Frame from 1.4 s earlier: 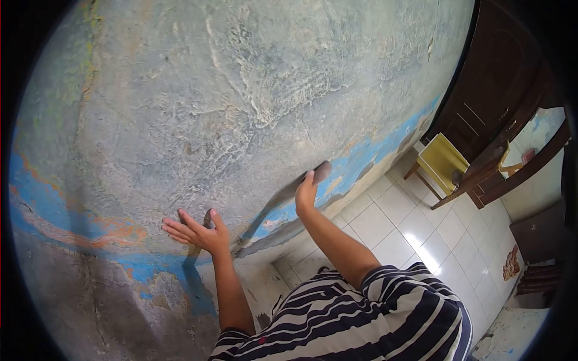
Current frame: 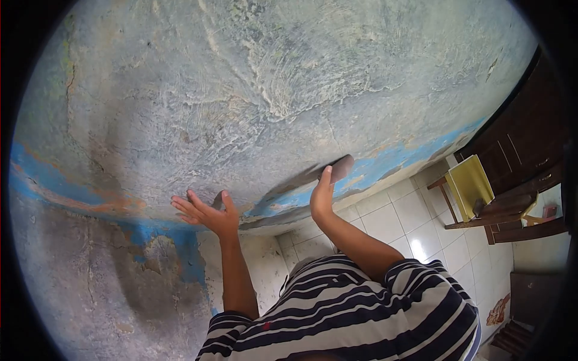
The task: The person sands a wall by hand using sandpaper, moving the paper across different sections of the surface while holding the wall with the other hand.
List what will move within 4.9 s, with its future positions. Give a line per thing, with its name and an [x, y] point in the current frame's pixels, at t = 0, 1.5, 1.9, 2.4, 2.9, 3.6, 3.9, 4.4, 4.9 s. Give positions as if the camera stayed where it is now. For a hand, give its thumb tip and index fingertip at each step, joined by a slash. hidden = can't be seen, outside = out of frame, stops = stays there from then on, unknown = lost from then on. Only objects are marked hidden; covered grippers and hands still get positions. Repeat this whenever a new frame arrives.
gray folded sandpaper sheet: [337, 170] [282, 186] [308, 184] [308, 180] [300, 147] [279, 127] [286, 94] [256, 55] outside
left hand: [222, 190]/[186, 190] [202, 196]/[167, 192] stops
right hand: [326, 167]/[320, 167] [276, 201]/[276, 182] [292, 195]/[310, 178] [290, 190]/[307, 173] [269, 161]/[276, 139] [258, 141]/[258, 115] [259, 109]/[269, 72] [236, 86]/[229, 37] [193, 41]/outside

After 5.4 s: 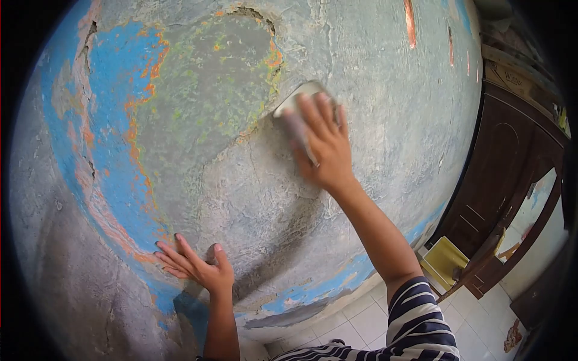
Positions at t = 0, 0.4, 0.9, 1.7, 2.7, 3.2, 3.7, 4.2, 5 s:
gray folded sandpaper sheet: [303, 113] [322, 67] [324, 15] outside outside outside outside [286, 16] [323, 193]
left hand: [215, 244]/[175, 234] [201, 233]/[162, 218] [200, 229]/[165, 215] [165, 117]/[126, 90] [153, 56]/[135, 25] [155, 56]/[134, 25] [163, 84]/[139, 48] [183, 126]/[153, 89] [236, 232]/[213, 209]
right hand: [297, 145]/[289, 109] [302, 88]/[309, 56] [299, 27]/[312, 1] outside outside outside outside [269, 40]/[277, 15] [302, 210]/[305, 185]

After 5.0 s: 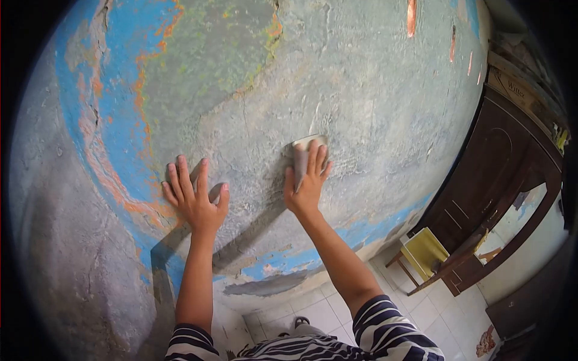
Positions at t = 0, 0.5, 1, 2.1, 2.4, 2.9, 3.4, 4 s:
gray folded sandpaper sheet: [308, 155] [286, 229] [281, 251] [272, 255] [288, 247] [276, 232] [280, 215] [292, 183]
left hand: [223, 182]/[204, 159] [227, 208]/[210, 191] [226, 209]/[211, 193] [226, 210]/[212, 194] stops
right hand: [287, 171]/[292, 146] [278, 240]/[281, 222] [269, 258]/[281, 244] [270, 267]/[268, 249] [277, 259]/[278, 242] [273, 246]/[270, 227] [271, 231]/[273, 210] [265, 199]/[273, 175]

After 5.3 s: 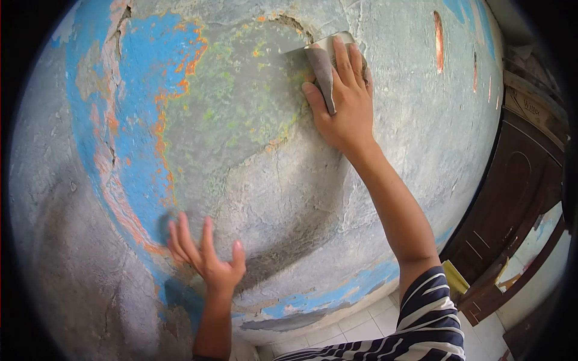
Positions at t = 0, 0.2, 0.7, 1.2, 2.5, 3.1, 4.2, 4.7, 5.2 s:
gray folded sandpaper sheet: [331, 63] [325, 36] outside outside outside hidden outside outside outside
left hand: [236, 240]/[207, 217] [212, 190]/[177, 160] [200, 148]/[166, 116] [201, 149]/[168, 117] [158, 197]/[130, 174] [143, 204]/[120, 179] [151, 212]/[131, 190] [160, 216]/[138, 195] [158, 222]/[141, 203]
right hand: [305, 87]/[314, 49] [307, 56]/[313, 24] [291, 3]/outside outside unknown

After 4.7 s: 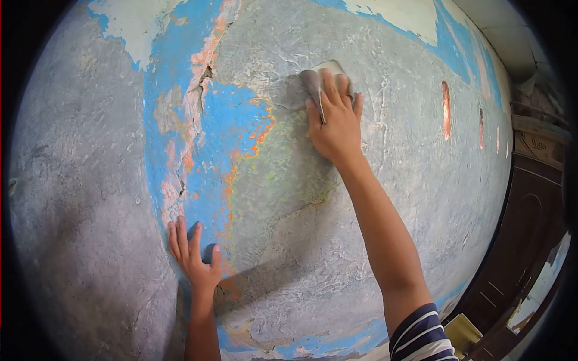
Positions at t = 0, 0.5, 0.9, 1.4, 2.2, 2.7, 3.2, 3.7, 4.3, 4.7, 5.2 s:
gray folded sandpaper sheet: [324, 85] [251, 67] [250, 56] [308, 91] [350, 170] [293, 128] [307, 191] [318, 245] [274, 227] [255, 253] [316, 296]
left hand: [215, 244]/[199, 224] [210, 249]/[198, 230] [210, 250]/[198, 233] [207, 252]/[195, 233] [216, 255]/[198, 237] [219, 258]/[201, 240] [219, 263]/[203, 244] unknown
right hand: [312, 104]/[318, 82] [239, 91]/[238, 66] [234, 79]/[236, 51] [293, 114]/[298, 89] [336, 191]/[340, 161] [280, 159]/[275, 126] [308, 213]/[298, 186] [311, 262]/[309, 240] [274, 254]/[263, 228] [265, 276]/[245, 252] [300, 308]/[306, 289]

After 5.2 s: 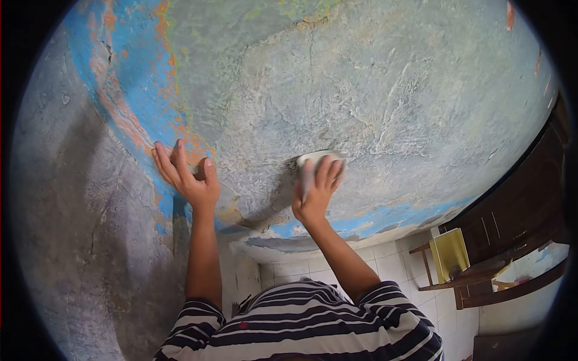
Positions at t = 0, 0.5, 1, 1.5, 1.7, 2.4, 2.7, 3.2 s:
gray folded sandpaper sheet: [316, 169] [331, 183] [336, 211] [327, 224] [325, 208] [289, 214] [290, 204] [274, 207]
left hand: [208, 157]/[180, 139] [241, 177]/[216, 159] [245, 182]/[221, 166] [247, 184]/[223, 167] [248, 183]/[224, 166] [236, 190]/[209, 182] [228, 192]/[203, 184] [219, 197]/[200, 186]
right hand: [295, 184]/[302, 159] [312, 196]/[323, 174] [316, 217]/[333, 203] [321, 221]/[316, 221] [309, 212]/[331, 204] [288, 227]/[279, 210] [297, 212]/[279, 203] [287, 212]/[267, 205]

